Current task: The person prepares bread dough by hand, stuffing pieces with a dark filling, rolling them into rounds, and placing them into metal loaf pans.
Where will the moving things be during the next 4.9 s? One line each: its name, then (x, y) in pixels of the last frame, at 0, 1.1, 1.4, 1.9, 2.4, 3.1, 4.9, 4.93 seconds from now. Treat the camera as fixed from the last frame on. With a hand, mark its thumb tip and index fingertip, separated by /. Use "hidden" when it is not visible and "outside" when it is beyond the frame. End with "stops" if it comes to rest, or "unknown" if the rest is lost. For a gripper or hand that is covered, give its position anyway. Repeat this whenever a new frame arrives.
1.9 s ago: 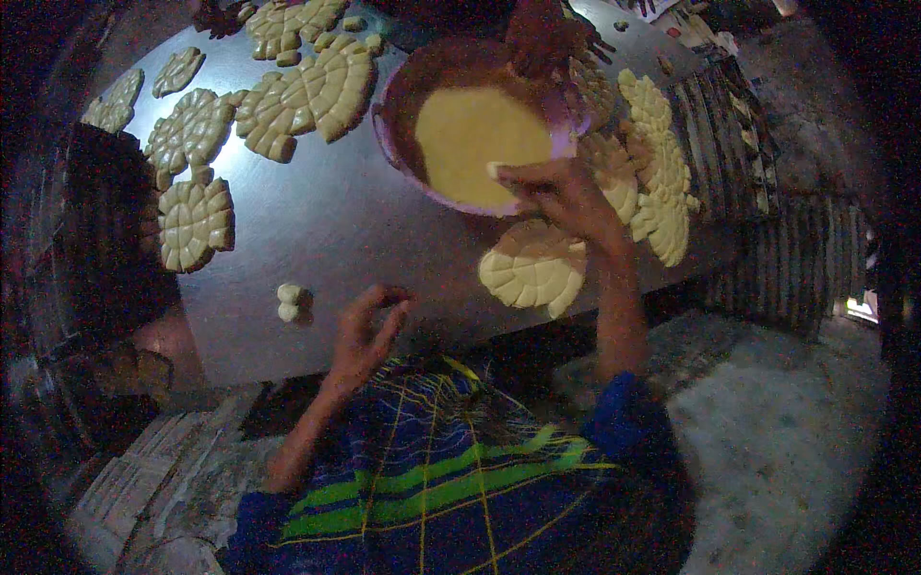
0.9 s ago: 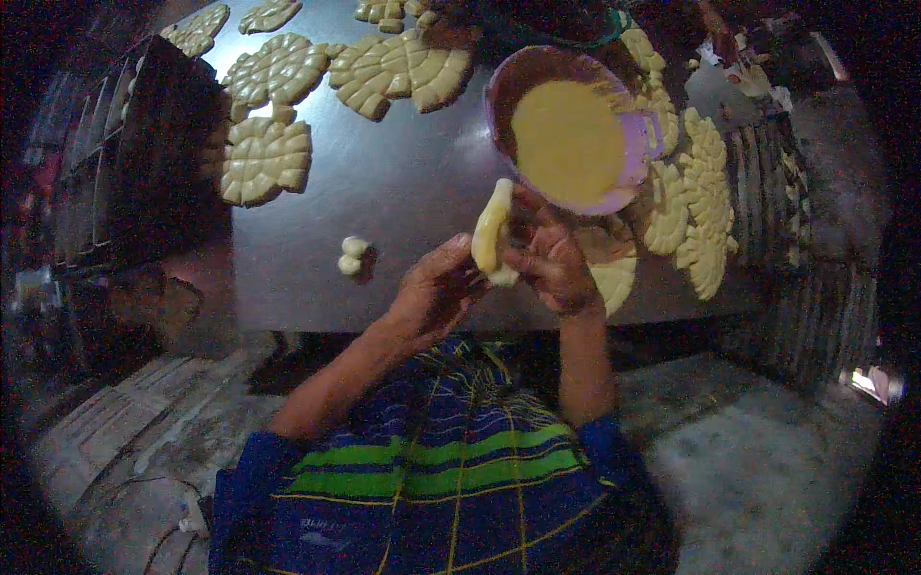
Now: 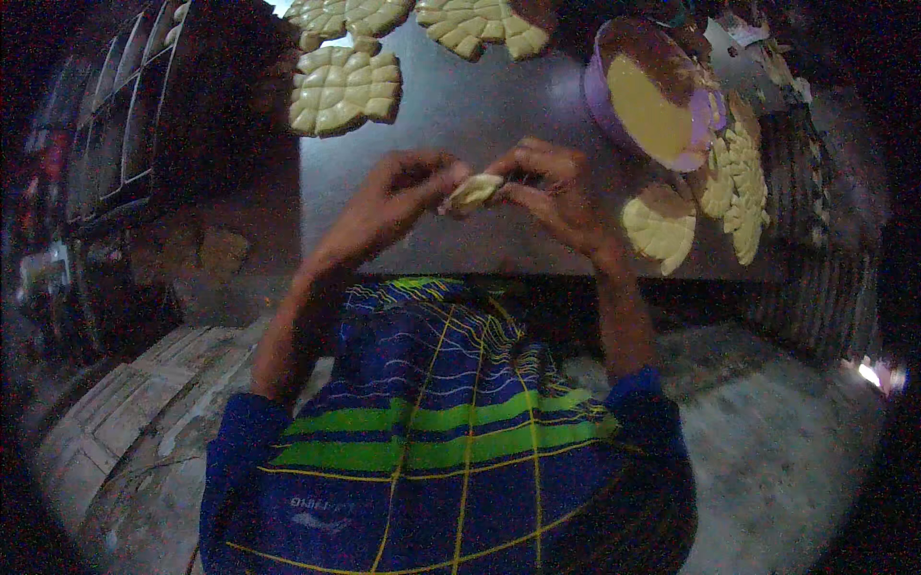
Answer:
pale dough piece: (473, 191) (459, 162) (461, 175) (456, 187) (478, 235) (493, 197) (469, 204) (469, 204)
pale dough piece: hidden hidden hidden hidden hidden hidden (694, 196) (711, 183)
left hand: (464, 176)/(465, 189) (462, 161)/(461, 146) (445, 159)/(455, 158) (453, 193)/(462, 191) (471, 230)/(471, 187) (359, 162)/(369, 138) (699, 211)/(689, 163) (686, 203)/(675, 160)
right hand: (502, 194)/(494, 172) (474, 170)/(479, 159) (469, 190)/(460, 161) (465, 186)/(470, 173) (491, 236)/(490, 225) (506, 217)/(498, 197) (694, 189)/(690, 161) (710, 166)/(707, 141)

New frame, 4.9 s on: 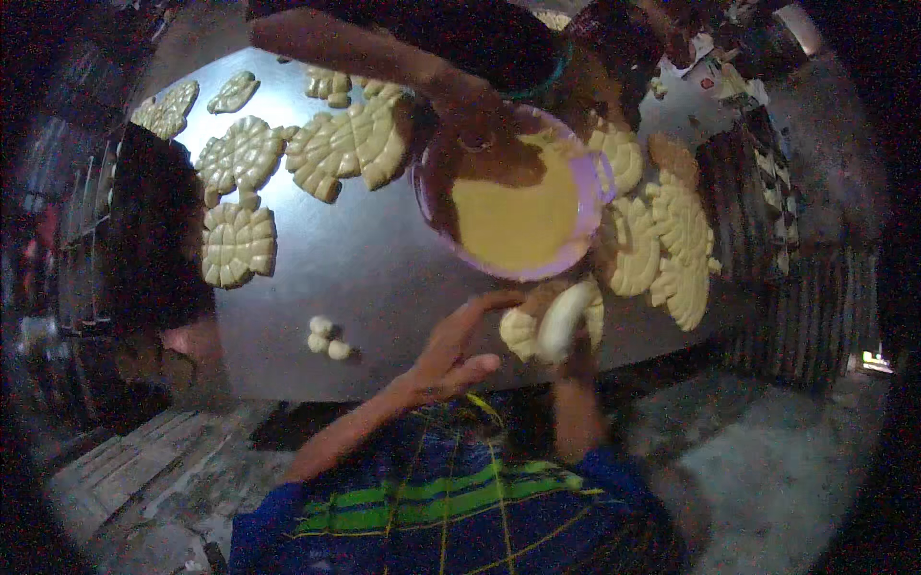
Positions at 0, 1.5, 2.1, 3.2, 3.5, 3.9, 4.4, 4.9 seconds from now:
pale dough piece: (564, 321) (439, 134) (363, 308) (276, 337) (281, 342) (286, 336) (316, 343) (320, 329)
left hand: (507, 363)/(505, 309) (376, 272)/(399, 267) (317, 308)/(341, 302) (266, 345)/(278, 330) (263, 356)/(272, 334) (271, 342)/(284, 328) (298, 355)/(310, 346) (306, 348)/(303, 290)
right hand: (564, 301)/(564, 267) (453, 151)/(438, 108) (384, 327)/(379, 290) (275, 364)/(261, 348) (282, 354)/(284, 341) (293, 365)/(270, 353) (310, 346)/(318, 339) (332, 331)/(333, 310)

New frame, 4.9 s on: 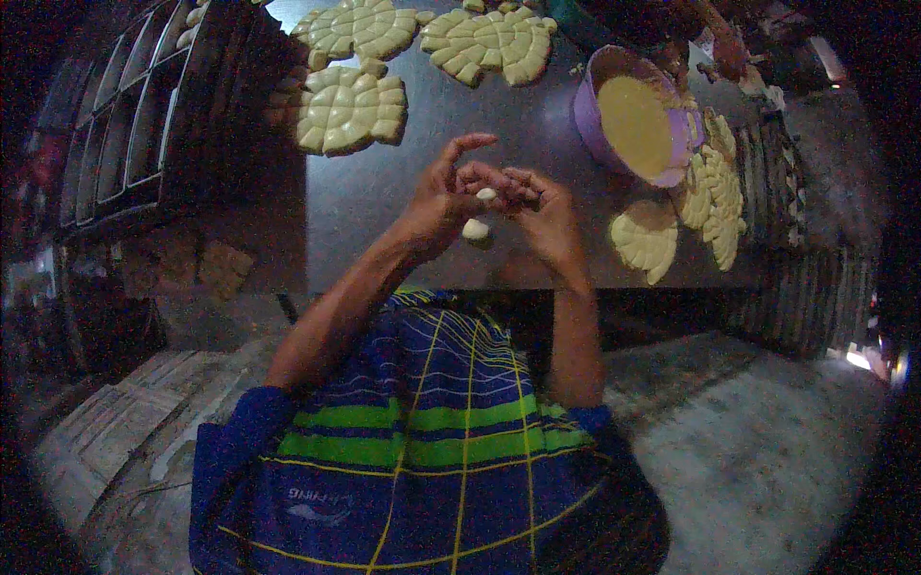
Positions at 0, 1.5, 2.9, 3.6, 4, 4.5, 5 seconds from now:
pale dough piece: (485, 194) hidden (471, 211) stops
pale dough piece: hidden (649, 284) (687, 141) (673, 150) (640, 155) (577, 156) (500, 196)
left hand: (495, 201)/(491, 145) (511, 226)/(511, 221) (590, 230)/(579, 208) (574, 202)/(579, 203) (579, 177)/(589, 182) (550, 189)/(536, 174) (484, 194)/(492, 199)
right hand: (501, 197)/(501, 177) (634, 295)/(637, 291) (664, 185)/(653, 173) (651, 174)/(630, 153) (623, 189)/(610, 138) (571, 215)/(563, 192) (524, 211)/(515, 189)

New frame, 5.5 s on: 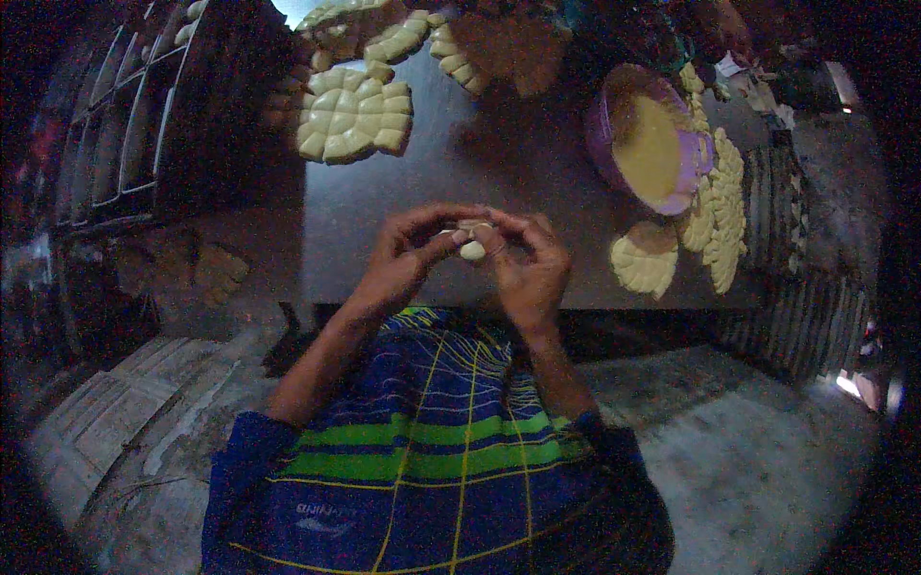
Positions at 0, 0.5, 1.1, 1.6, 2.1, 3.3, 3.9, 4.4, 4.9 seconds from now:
pale dough piece: (472, 229) (451, 221) (481, 266) (481, 286) (486, 248) stops
pale dough piece: hidden hidden hidden hidden hidden hidden (671, 78) (590, 40) (615, 32)
left hand: (468, 234)/(475, 210) (451, 221)/(460, 211) (468, 259)/(469, 249) (477, 290)/(492, 238) (382, 215)/(384, 189) (649, 266)/(662, 251) (567, 224)/(560, 202) (472, 214)/(470, 205) (510, 182)/(516, 181)
right hand: (487, 232)/(493, 213) (465, 249)/(462, 229) (489, 262)/(488, 255) (496, 299)/(495, 285) (501, 264)/(499, 252) (596, 289)/(597, 265) (662, 88)/(658, 69) (598, 44)/(584, 40) (622, 39)/(602, 9)

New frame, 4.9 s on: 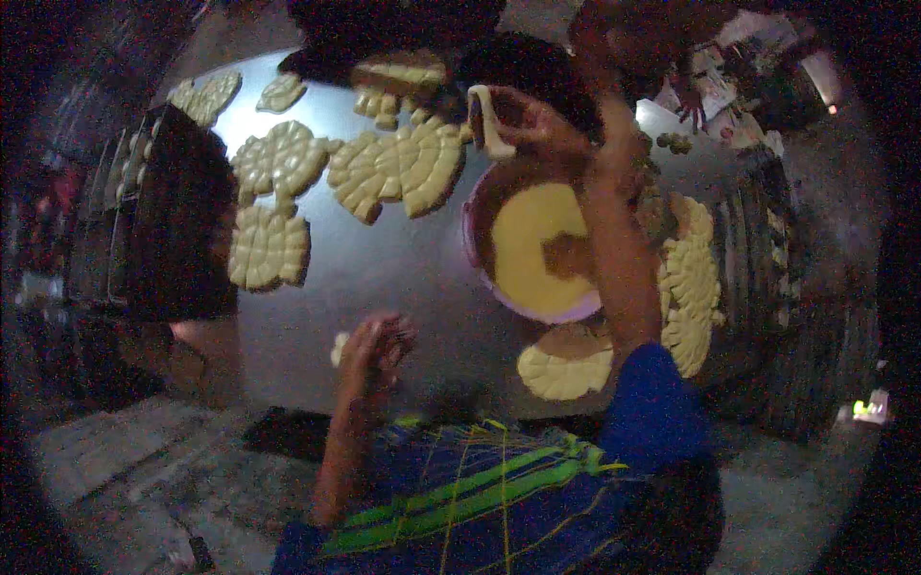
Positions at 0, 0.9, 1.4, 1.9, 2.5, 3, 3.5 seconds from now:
pale dough piece: (488, 122) (351, 315) (329, 352) (317, 337) (320, 343) (348, 352) (376, 359)
left hand: (373, 326)/(389, 319) (348, 322)/(351, 311) (321, 329)/(340, 333) (305, 345)/(318, 322) (313, 339)/(329, 330) (335, 349)/(342, 345) (369, 374)/(376, 323)
right hand: (491, 130)/(474, 98) (383, 349)/(361, 331) (353, 358)/(339, 342) (325, 346)/(336, 330) (329, 365)/(322, 346) (352, 349)/(359, 343) (391, 364)/(401, 332)

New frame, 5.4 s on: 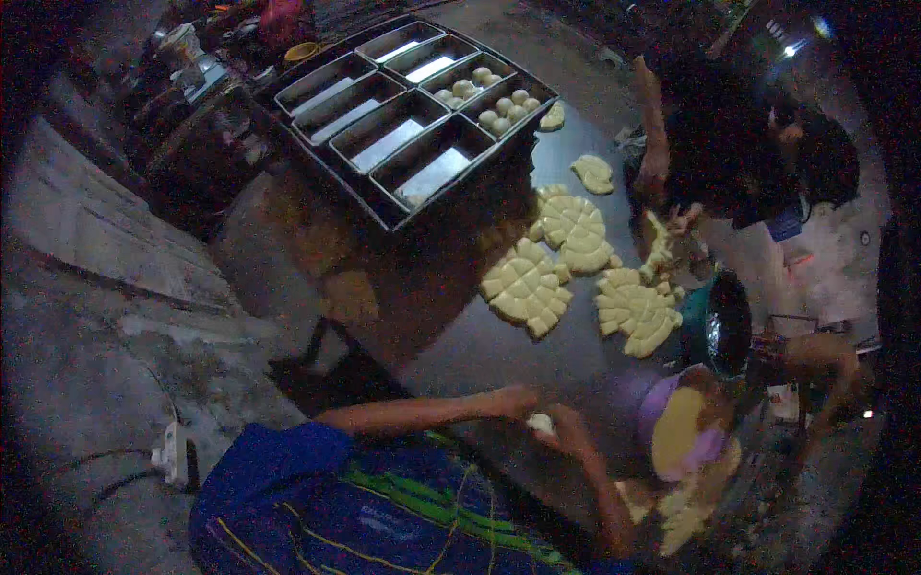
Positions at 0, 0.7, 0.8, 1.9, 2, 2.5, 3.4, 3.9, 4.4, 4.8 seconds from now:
pale dough piece: hidden hidden hidden hidden hidden hidden (613, 528) (624, 546) hidden hidden
left hand: (529, 420)/(532, 408) (435, 193)/(420, 171) (435, 196)/(421, 174) (435, 191)/(428, 170) (434, 185)/(427, 164) (451, 197)/(450, 180) (596, 471)/(599, 467) (609, 466)/(604, 463) (670, 471)/(668, 439) (640, 501)/(656, 482)
right hand: (536, 438)/(543, 413) (457, 167)/(434, 151) (458, 166)/(434, 151) (461, 161)/(441, 150) (459, 158)/(439, 149) (502, 234)/(510, 225) (606, 540)/(613, 536) (619, 552)/(626, 546) (630, 477)/(629, 457) (618, 481)/(618, 464)

